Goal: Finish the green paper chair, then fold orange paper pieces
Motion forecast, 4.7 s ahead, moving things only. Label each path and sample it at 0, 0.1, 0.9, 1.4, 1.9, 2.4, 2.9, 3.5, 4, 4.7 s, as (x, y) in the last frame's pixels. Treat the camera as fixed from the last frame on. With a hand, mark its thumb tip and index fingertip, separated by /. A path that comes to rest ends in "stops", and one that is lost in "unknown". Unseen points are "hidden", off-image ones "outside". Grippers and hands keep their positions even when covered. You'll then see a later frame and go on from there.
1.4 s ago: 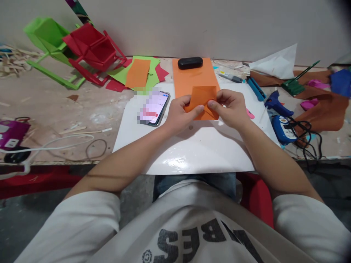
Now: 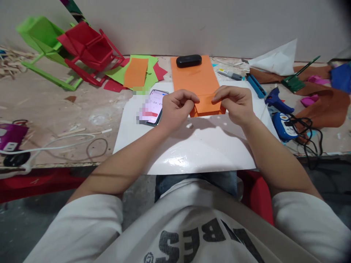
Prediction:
left hand: (191, 100)/(196, 103) (193, 102)/(197, 105) (203, 102)/(199, 104) (205, 106)/(201, 108) (198, 104)/(196, 106) (198, 105)/(196, 108) (197, 107)/(197, 109) (200, 108)/(197, 111) (195, 108)/(195, 109) (193, 105)/(191, 108)
right hand: (215, 98)/(213, 104) (216, 98)/(213, 104) (204, 106)/(209, 98) (206, 102)/(207, 107) (209, 101)/(209, 103) (208, 102)/(209, 103) (211, 104)/(211, 105) (208, 107)/(207, 109) (214, 99)/(213, 101) (227, 82)/(229, 83)

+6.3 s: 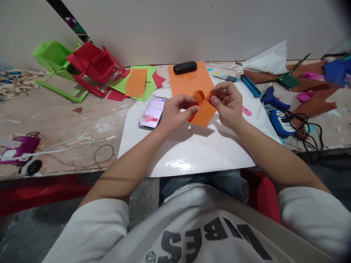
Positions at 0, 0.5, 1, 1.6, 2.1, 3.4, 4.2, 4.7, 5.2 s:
folded orange paper piece: (203, 109) (199, 115) (194, 120) (196, 117) (196, 117) (192, 110) (193, 110) (195, 108) (196, 111)
left hand: (200, 107)/(195, 104) (203, 107)/(189, 113) (204, 110)/(177, 115) (203, 107)/(187, 112) (197, 103)/(192, 108) (198, 111)/(190, 111) (198, 108)/(191, 112) (200, 108)/(195, 106) (198, 109)/(196, 108)
right hand: (209, 98)/(210, 91) (206, 104)/(206, 98) (203, 112)/(202, 102) (204, 108)/(204, 100) (202, 108)/(202, 104) (199, 110)/(198, 108) (199, 110)/(199, 109) (203, 105)/(201, 107) (205, 106)/(200, 108)

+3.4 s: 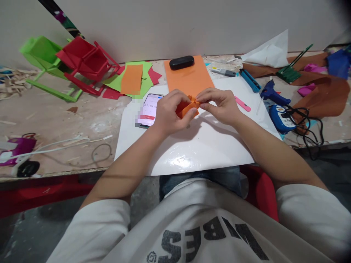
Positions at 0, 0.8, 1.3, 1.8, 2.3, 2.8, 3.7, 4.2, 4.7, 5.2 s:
folded orange paper piece: (189, 107) (190, 107) (192, 105) (193, 108) (195, 109) (195, 110) (193, 99) stops
left hand: (195, 108)/(187, 108) (195, 105)/(188, 109) (197, 105)/(192, 103) (195, 106)/(193, 105) (193, 106)/(191, 109) (199, 111)/(192, 108) (191, 102)/(188, 104) stops
right hand: (196, 107)/(196, 105) (196, 107)/(197, 105) (201, 102)/(198, 104) (202, 103)/(197, 105) (202, 105)/(202, 105) (202, 105)/(202, 103) (204, 100)/(203, 101) (202, 102)/(204, 103) (200, 102)/(201, 103) (200, 104)/(199, 104)

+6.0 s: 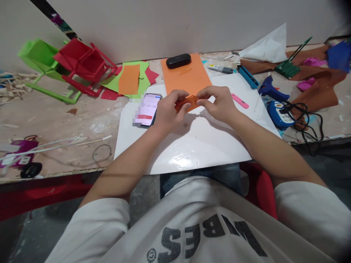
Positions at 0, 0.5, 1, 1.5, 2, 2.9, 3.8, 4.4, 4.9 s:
folded orange paper piece: (189, 103) (190, 110) (188, 109) (192, 121) (185, 106) (195, 96) (193, 101) (190, 104) (190, 105)
left hand: (192, 103)/(186, 98) (193, 107)/(189, 110) (193, 99)/(184, 104) (194, 106)/(188, 111) (177, 89)/(174, 94) (186, 96)/(186, 95) (190, 101)/(189, 105) (190, 98)/(187, 98) (191, 97)/(186, 98)
right hand: (194, 100)/(195, 100) (195, 105)/(195, 107) (195, 100)/(199, 105) (191, 104)/(199, 107) (199, 98)/(198, 91) (200, 93)/(199, 86) (199, 97)/(201, 88) (193, 102)/(199, 95) (192, 106)/(198, 97)

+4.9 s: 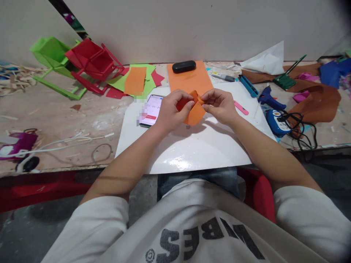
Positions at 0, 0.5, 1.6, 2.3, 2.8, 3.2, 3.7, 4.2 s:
folded orange paper piece: (195, 108) (194, 103) (193, 104) (193, 110) (193, 116) (196, 105) (196, 108) (196, 103)
left hand: (196, 101)/(191, 102) (198, 106)/(192, 106) (196, 104)/(189, 106) (199, 110)/(193, 107) (197, 111)/(194, 112) (189, 102)/(185, 105) (189, 104)/(184, 106) (190, 105)/(185, 107)
right hand: (197, 109)/(202, 101) (198, 105)/(202, 102) (199, 105)/(200, 105) (196, 105)/(202, 109) (196, 104)/(207, 114) (205, 95)/(213, 106) (201, 95)/(206, 109) (195, 98)/(204, 107)

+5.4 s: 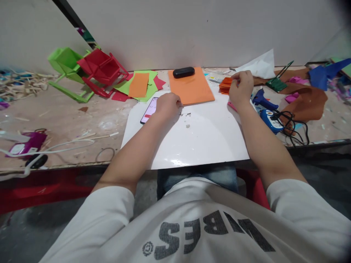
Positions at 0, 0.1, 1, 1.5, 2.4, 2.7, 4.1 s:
flat orange paper sheet: (190, 86) (190, 86) (190, 86) (189, 87) (199, 119) (223, 151) (236, 140)
left hand: (176, 105)/(179, 107) (175, 105)/(179, 107) (176, 104)/(179, 106) (180, 107)/(181, 107) (176, 99)/(183, 98) (198, 120)/(204, 121) (192, 164)/(192, 157)
right hand: (231, 74)/(229, 81) (226, 78)/(226, 83) (202, 103)/(200, 101) (200, 105)/(199, 102) (229, 144)/(222, 146) (260, 164)/(256, 165) (269, 144)/(263, 133)

